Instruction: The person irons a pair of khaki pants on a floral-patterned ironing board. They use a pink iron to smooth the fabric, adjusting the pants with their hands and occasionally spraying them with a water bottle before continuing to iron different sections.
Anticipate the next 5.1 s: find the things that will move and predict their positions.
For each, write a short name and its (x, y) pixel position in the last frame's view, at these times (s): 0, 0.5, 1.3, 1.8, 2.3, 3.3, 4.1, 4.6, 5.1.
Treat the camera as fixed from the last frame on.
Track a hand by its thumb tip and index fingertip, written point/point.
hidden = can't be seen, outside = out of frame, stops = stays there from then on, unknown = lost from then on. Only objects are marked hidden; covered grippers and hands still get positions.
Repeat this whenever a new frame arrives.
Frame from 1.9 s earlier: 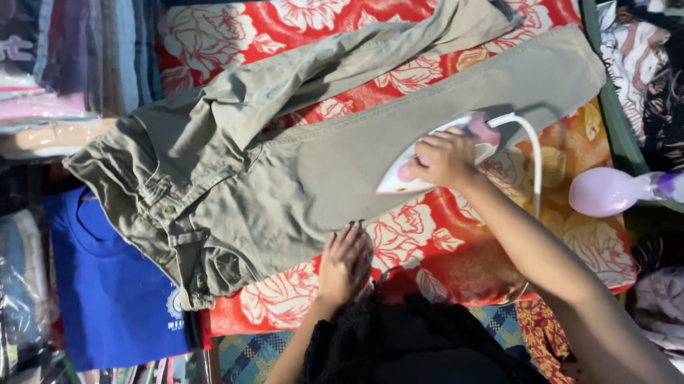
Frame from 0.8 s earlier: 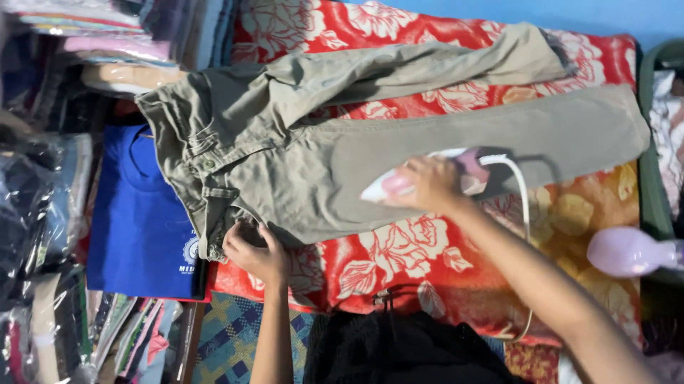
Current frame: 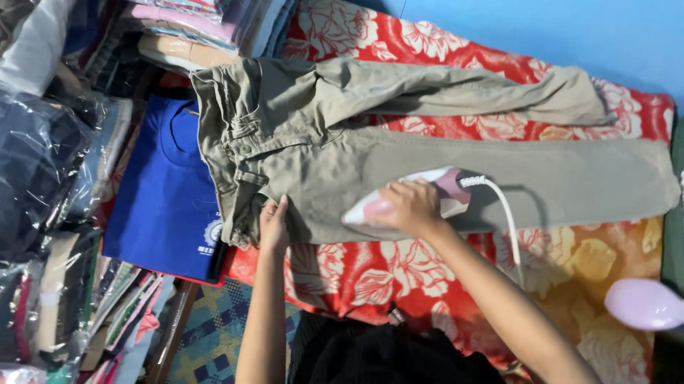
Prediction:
pink and white iron: (410, 199) (381, 200) (351, 216) (359, 216) (338, 219) (527, 248) (513, 238) (487, 239) (491, 221)
khaki pants: (358, 154) (360, 153) (364, 160) (364, 160) (362, 157) (381, 163) stops
left hand: (283, 199)/(287, 197) (291, 210)/(284, 213) (266, 236)/(270, 230) (266, 235)/(271, 229) (259, 236)/(266, 230) (399, 288)/(408, 246) (421, 290)/(415, 247) (399, 284)/(392, 247) (364, 272)/(354, 237)
right hand: (365, 216)/(383, 200) (342, 203)/(360, 197) (318, 206)/(332, 211) (329, 202)/(342, 208) (300, 216)/(312, 221) (499, 236)/(520, 247) (478, 232)/(493, 239) (450, 234)/(465, 243) (454, 204)/(473, 212)

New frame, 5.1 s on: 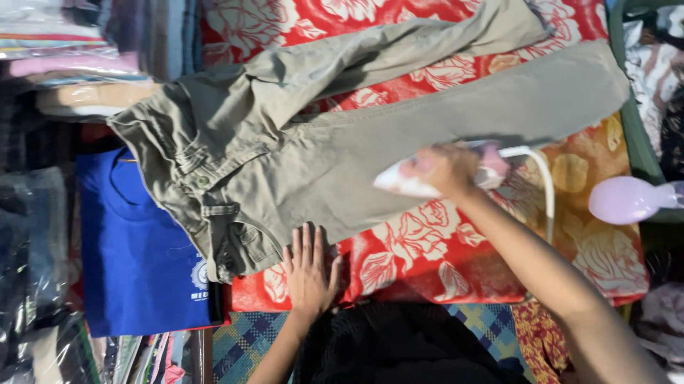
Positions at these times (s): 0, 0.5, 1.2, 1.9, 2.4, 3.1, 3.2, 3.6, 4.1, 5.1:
pink and white iron: (442, 169) (393, 145) (322, 150) (294, 164) (281, 169) (391, 140) (385, 147) (366, 141) (342, 146) (314, 154)
khaki pants: (326, 139) (321, 137) (311, 130) (307, 127) (311, 128) (317, 136) (316, 134) (312, 133) (313, 127) (314, 127)
left hand: (340, 258)/(318, 228) (271, 210)/(237, 201) (261, 212)/(239, 202) (195, 193)/(192, 197) stops
right hand: (404, 163)/(424, 165) (358, 156)/(377, 135) (280, 183)/(293, 152) (255, 196)/(265, 170) (234, 193)/(244, 168) (355, 141)/(379, 125) (350, 163)/(370, 149) (325, 138)/(349, 128) (300, 147)/(321, 133) (268, 160)/(285, 143)

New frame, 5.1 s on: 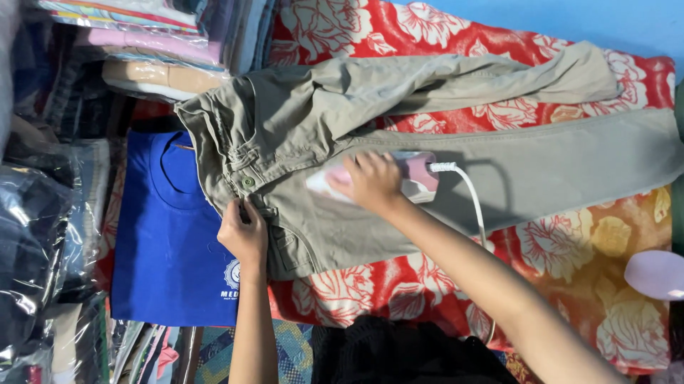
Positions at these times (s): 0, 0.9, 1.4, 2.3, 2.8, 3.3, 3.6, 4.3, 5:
pink and white iron: (374, 178) (343, 185) (403, 173) (505, 169) (454, 189) (432, 208) (406, 210) (375, 219) (370, 214)
khaki pants: (366, 144) (369, 149) (367, 147) (369, 157) (371, 153) (375, 155) stops
left hand: (244, 199)/(243, 203) (242, 201)/(242, 205) (241, 202)/(242, 207) (240, 198)/(237, 205) (257, 198)/(243, 218) (254, 204)/(243, 226) stops
right hand: (327, 177)/(347, 162) (288, 188)/(309, 171) (358, 176)/(375, 160) (476, 140)/(498, 150) (415, 180)/(438, 179) (387, 208)/(408, 205) (361, 212)/(381, 208) (327, 232)/(348, 226) (319, 231)/(337, 222)

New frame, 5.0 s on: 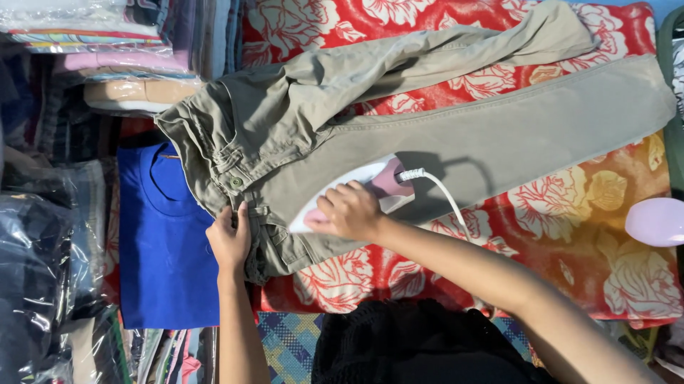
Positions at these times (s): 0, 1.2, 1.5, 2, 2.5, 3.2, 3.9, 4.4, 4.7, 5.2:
pink and white iron: (355, 196) (335, 202) (341, 207) (357, 200) (443, 180) (344, 216) (359, 210) (441, 186) (546, 137) (554, 122)
left hand: (242, 205)/(236, 227) (244, 205)/(238, 228) (247, 206)/(238, 229) (247, 207)/(238, 229) (246, 208)/(237, 229) (244, 207)/(235, 226) (246, 206)/(233, 227) (270, 209)/(250, 204) (395, 217)/(366, 188) (403, 210)/(372, 181)
right hand: (307, 219)/(324, 208) (286, 222)/(297, 204) (294, 227)/(306, 209) (308, 208)/(320, 193) (403, 181)/(418, 173) (302, 245)/(318, 237) (312, 234)/(326, 226) (397, 195)/(414, 195) (507, 127)/(530, 128) (524, 124)/(542, 124)

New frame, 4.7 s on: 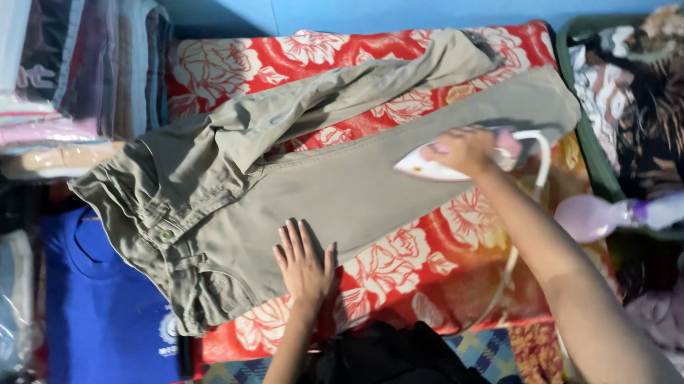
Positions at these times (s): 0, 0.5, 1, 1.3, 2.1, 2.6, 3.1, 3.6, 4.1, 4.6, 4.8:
pink and white iron: (460, 154) (469, 137) (429, 141) (429, 163) (319, 183) (284, 186) (263, 207) (326, 188) (296, 232) (292, 228) (297, 226)
left hand: (333, 248)/(301, 223) (341, 240)/(307, 216) (337, 239)/(303, 216) (333, 242)/(297, 220) (319, 254)/(274, 243) (318, 256)/(272, 244) (312, 256)/(264, 249) (265, 278)/(236, 269) (252, 288)/(228, 273) stops
right hand: (424, 148)/(445, 146) (443, 141)/(459, 140) (393, 135)/(415, 133) (400, 182)/(413, 172) (290, 217)/(290, 196) (239, 194)/(238, 177) (217, 226)/(218, 210) (289, 189)/(292, 175) (257, 261)/(255, 246) (253, 248)/(253, 233) (258, 241)/(257, 226)

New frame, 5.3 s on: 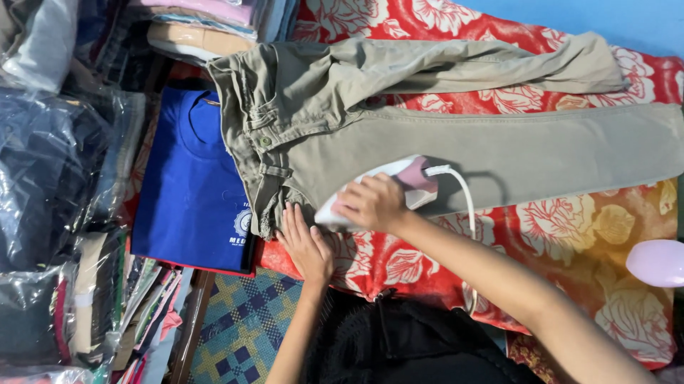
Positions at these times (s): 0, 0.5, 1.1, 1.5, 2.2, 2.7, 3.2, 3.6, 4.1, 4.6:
pink and white iron: (378, 194) (387, 182) (510, 176) (497, 163) (411, 156) (363, 156) (399, 147) (526, 166) (389, 196) (475, 188)
left hand: (313, 228)/(297, 206) (312, 233)/(301, 208) (338, 225)/(308, 205) (338, 225)/(308, 206) (338, 221)/(310, 204) (337, 222)/(308, 204) (337, 223)/(308, 205) (335, 226)/(306, 207) (322, 228)/(303, 208) (333, 228)/(309, 209)
right hand: (333, 204)/(341, 201) (348, 172)/(354, 175) (473, 166)/(478, 167) (465, 155)/(464, 158) (370, 145)/(381, 144) (321, 144)/(331, 135) (363, 136)/(370, 123) (498, 138)/(509, 125) (348, 212)/(351, 196) (433, 189)/(445, 180)

